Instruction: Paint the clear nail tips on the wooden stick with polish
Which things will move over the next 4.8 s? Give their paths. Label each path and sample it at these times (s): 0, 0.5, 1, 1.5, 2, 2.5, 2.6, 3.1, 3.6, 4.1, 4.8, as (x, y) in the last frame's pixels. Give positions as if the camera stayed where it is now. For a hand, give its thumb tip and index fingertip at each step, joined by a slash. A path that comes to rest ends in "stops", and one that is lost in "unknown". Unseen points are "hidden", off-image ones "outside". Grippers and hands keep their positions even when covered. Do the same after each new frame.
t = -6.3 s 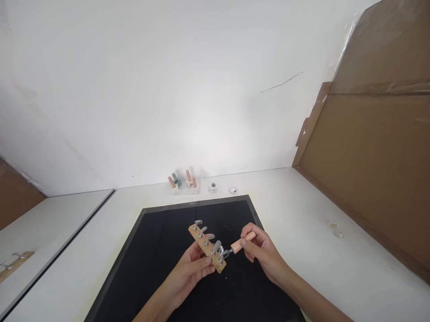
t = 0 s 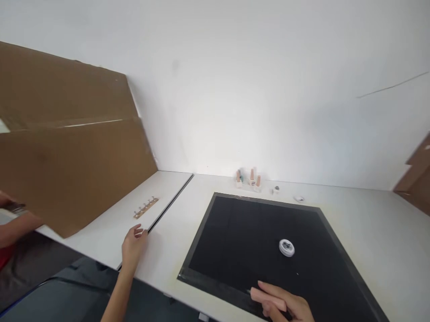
wooden stick with clear nail tips: (146, 207) (145, 209) (260, 246) (319, 295) stops
polish brush with peach handle: hidden hidden (331, 277) (355, 241) (320, 233) (323, 241) (324, 241) (322, 244) (319, 242) (318, 238) (320, 240)
small white polish jar: (287, 248) (287, 248) (287, 248) (287, 248) (286, 243) (293, 246) (293, 244) (297, 247) (299, 247) (300, 244) (306, 248)
single clear nail tip: hidden hidden (276, 237) (346, 300) stops
left hand: (147, 226)/(143, 223) (142, 212)/(139, 211) (245, 250)/(244, 246) (290, 282)/(296, 273) (291, 250)/(292, 238) (302, 251)/(300, 240) (302, 248)/(300, 239) (304, 251)/(303, 243) (306, 254)/(305, 244) (305, 253)/(306, 238) (307, 257)/(311, 242)

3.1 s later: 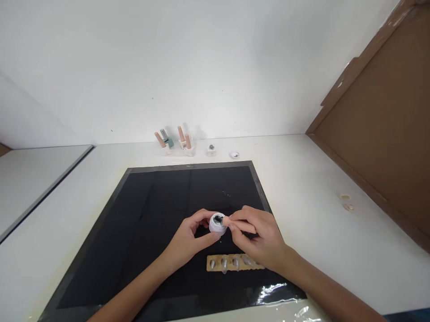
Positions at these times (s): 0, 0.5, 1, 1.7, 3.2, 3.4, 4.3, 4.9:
wooden stick with clear nail tips: (234, 263) (234, 263) (234, 263) (234, 263) (234, 263) (234, 263) (247, 253) (228, 239)
polish brush with peach handle: (237, 224) (234, 223) (233, 218) (236, 219) (243, 215) (249, 215) (264, 189) (258, 193)
small white polish jar: (218, 224) (218, 225) (218, 224) (222, 230) (204, 216) stops
single clear nail tip: (260, 261) (260, 261) (260, 261) (260, 261) (260, 261) (260, 261) (275, 272) (259, 239)
left hand: (220, 233)/(222, 219) (222, 236)/(224, 220) (220, 237)/(225, 214) (222, 240)/(230, 217) (201, 224)/(204, 205) (189, 237)/(193, 226) (245, 258)/(236, 237) (226, 242)/(222, 241)
right hand: (233, 223)/(228, 225) (231, 224)/(225, 223) (228, 218)/(225, 219) (232, 219)/(231, 222) (242, 209)/(242, 214) (248, 210)/(245, 213) (266, 186)/(260, 190) (258, 200)/(248, 190)

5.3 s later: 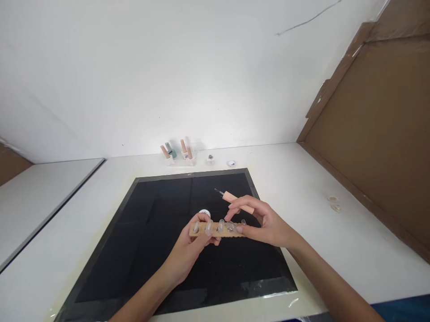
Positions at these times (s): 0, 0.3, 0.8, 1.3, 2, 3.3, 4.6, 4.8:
polish brush with peach handle: (236, 201) (235, 200) (237, 201) (239, 201) (234, 211) (231, 202) stops
left hand: (213, 225)/(212, 227) (213, 224)/(211, 228) (212, 223)/(211, 226) (212, 223)/(211, 226) (210, 225)/(203, 229) (211, 232)/(205, 234) (210, 231)/(202, 233) (209, 225)/(201, 229)
right hand: (239, 227)/(228, 210) (237, 228)/(228, 211) (237, 227)/(231, 218) (236, 225)/(231, 218) (234, 227)/(228, 234) (230, 224)/(227, 212) (237, 207)/(230, 209) (236, 198)/(227, 200)

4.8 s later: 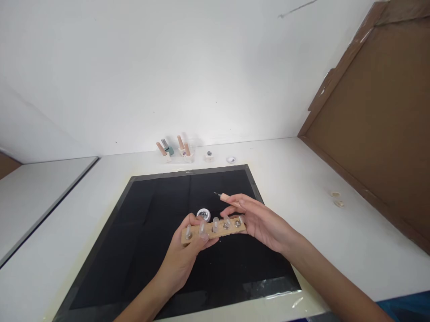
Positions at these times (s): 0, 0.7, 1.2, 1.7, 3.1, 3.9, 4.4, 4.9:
wooden stick with clear nail tips: (214, 230) (200, 222) (203, 227) (206, 230) (206, 233) (207, 234) (209, 236) (210, 234)
polish brush with peach handle: (229, 200) (276, 164) (267, 200) (261, 193) (241, 193) (242, 195) (241, 197) (242, 200)
single clear nail tip: hidden (260, 213) (259, 210) (258, 208) (237, 216) (238, 220) (240, 226) (241, 228)
left hand: (209, 229)/(200, 232) (194, 220)/(187, 222) (196, 223)/(189, 224) (202, 228)/(193, 229) (202, 233)/(194, 234) (205, 234)/(195, 236) stops
right hand: (238, 198)/(227, 200) (267, 183)/(264, 166) (262, 211)/(254, 201) (258, 207)/(253, 202) (237, 214)/(239, 198) (238, 217)/(238, 201) (239, 223)/(239, 205) (242, 226)/(241, 208)

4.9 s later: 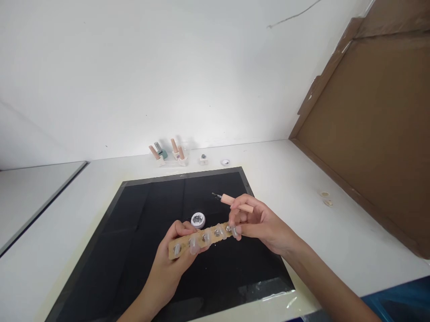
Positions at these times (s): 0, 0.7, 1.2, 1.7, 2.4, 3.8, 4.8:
wooden stick with clear nail tips: (204, 239) (206, 239) (204, 240) (205, 240) (206, 238) (222, 256) (227, 267)
polish brush with peach handle: (235, 203) (236, 202) (231, 204) (229, 213) (230, 211) (220, 217) (223, 211)
single clear nail tip: (234, 232) (237, 231) (236, 230) (236, 231) (234, 228) (251, 258) (258, 273)
left hand: (199, 240)/(191, 242) (199, 241)/(191, 242) (199, 240)/(190, 242) (202, 237)/(192, 241) (200, 239)/(193, 242) (221, 258)/(207, 256) (228, 273)/(214, 260)
right hand: (235, 230)/(234, 211) (235, 226)/(233, 210) (230, 230)/(227, 213) (228, 230)/(230, 220) (235, 215)/(227, 214) (222, 257)/(215, 227) (223, 249)/(217, 223)

